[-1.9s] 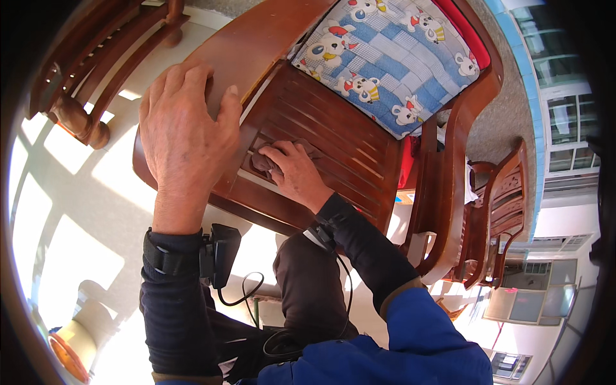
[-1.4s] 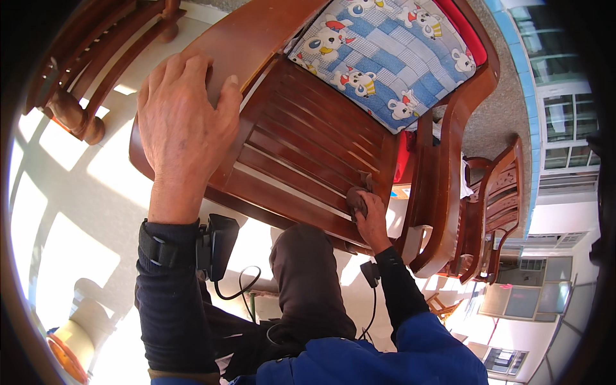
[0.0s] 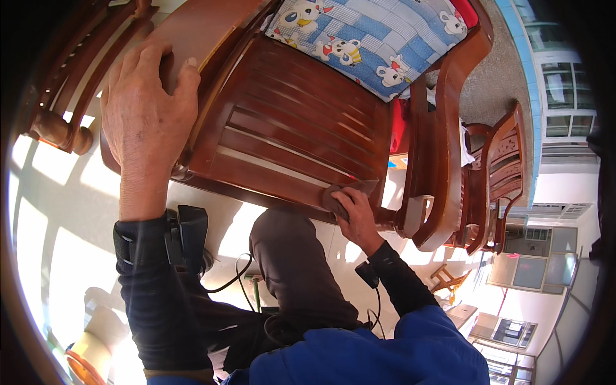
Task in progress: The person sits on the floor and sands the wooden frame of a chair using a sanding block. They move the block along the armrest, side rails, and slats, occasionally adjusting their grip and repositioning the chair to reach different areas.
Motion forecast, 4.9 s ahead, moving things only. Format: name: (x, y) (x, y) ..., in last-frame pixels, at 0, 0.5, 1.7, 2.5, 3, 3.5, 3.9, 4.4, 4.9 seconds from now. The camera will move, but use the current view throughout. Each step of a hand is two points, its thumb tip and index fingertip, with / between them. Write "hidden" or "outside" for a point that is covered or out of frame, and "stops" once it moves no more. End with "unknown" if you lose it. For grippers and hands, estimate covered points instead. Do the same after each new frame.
brown cloth: (337, 197) (304, 189) (369, 177) (241, 122) (235, 131) (230, 139) (233, 163) (334, 191) (352, 234)
left hand: (182, 62)/(165, 44) (173, 63)/(158, 47) (175, 67)/(160, 50) (187, 73)/(170, 57) (180, 81)/(169, 59) (183, 70)/(169, 56) (188, 67)/(172, 55) (181, 67)/(168, 53) (175, 66)/(165, 50)
right hand: (339, 213)/(334, 194) (311, 211)/(301, 188) (368, 175)/(379, 161) (247, 126)/(238, 102) (251, 72)/(248, 56) (226, 142)/(210, 121) (245, 184)/(224, 171) (337, 212)/(330, 194) (353, 237)/(362, 221)

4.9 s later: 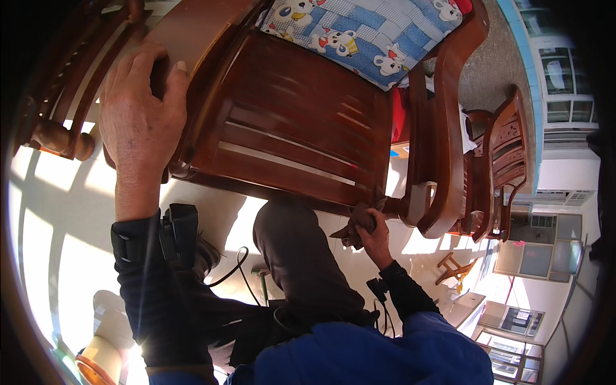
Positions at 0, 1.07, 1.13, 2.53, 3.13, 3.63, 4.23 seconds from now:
brown cloth: (357, 223) (319, 216) (316, 214) (332, 230) (342, 186) (257, 150) (250, 150)
left hand: (173, 65)/(162, 51) (165, 66)/(153, 49) (165, 66)/(154, 49) (165, 68)/(154, 55) (180, 70)/(166, 58) (182, 72)/(167, 57) (186, 72)/(171, 55)
right hand: (358, 227)/(366, 211) (333, 205)/(323, 197) (330, 203)/(318, 196) (333, 223)/(339, 214) (348, 184)/(353, 164) (256, 134)/(253, 110) (266, 173)/(246, 140)

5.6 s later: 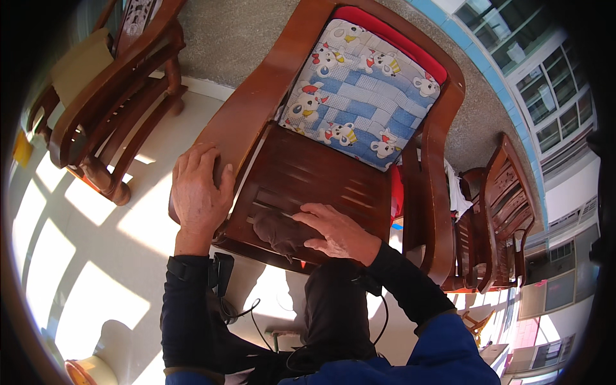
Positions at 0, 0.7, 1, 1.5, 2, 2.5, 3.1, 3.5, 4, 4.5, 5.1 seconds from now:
brown cloth: (279, 229) (294, 233) (287, 236) (294, 239) (276, 227) (352, 243) (281, 203) (360, 243) (363, 236) (345, 224) (274, 194)
left hand: (224, 168)/(216, 154) (291, 235)/(288, 210) (291, 233)/(280, 213) (294, 241)/(290, 223) (280, 216)/(274, 209) (353, 236)/(353, 228) (283, 195)/(282, 186) (361, 240)/(363, 229) (362, 230)/(369, 221) (340, 215)/(348, 210) (270, 188)/(272, 180)
right hand: (310, 245)/(298, 217) (422, 257)/(433, 232) stops

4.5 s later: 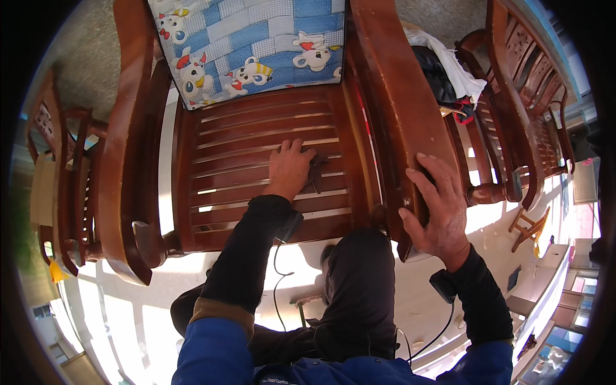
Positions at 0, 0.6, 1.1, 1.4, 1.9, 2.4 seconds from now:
brown cloth: (314, 171) (222, 179) (201, 211) (204, 229) (235, 229) (209, 239)
left hand: (301, 163)/(310, 153) (215, 176)/(213, 166) (198, 206)/(188, 198) (199, 228)/(188, 224) (235, 232)/(225, 227) (212, 238)/(199, 231)
right hand: (410, 209)/(413, 171) (411, 207)/(414, 170) (414, 202)/(415, 167) (414, 201)/(415, 165) (414, 196)/(415, 161) (414, 196)/(416, 160)

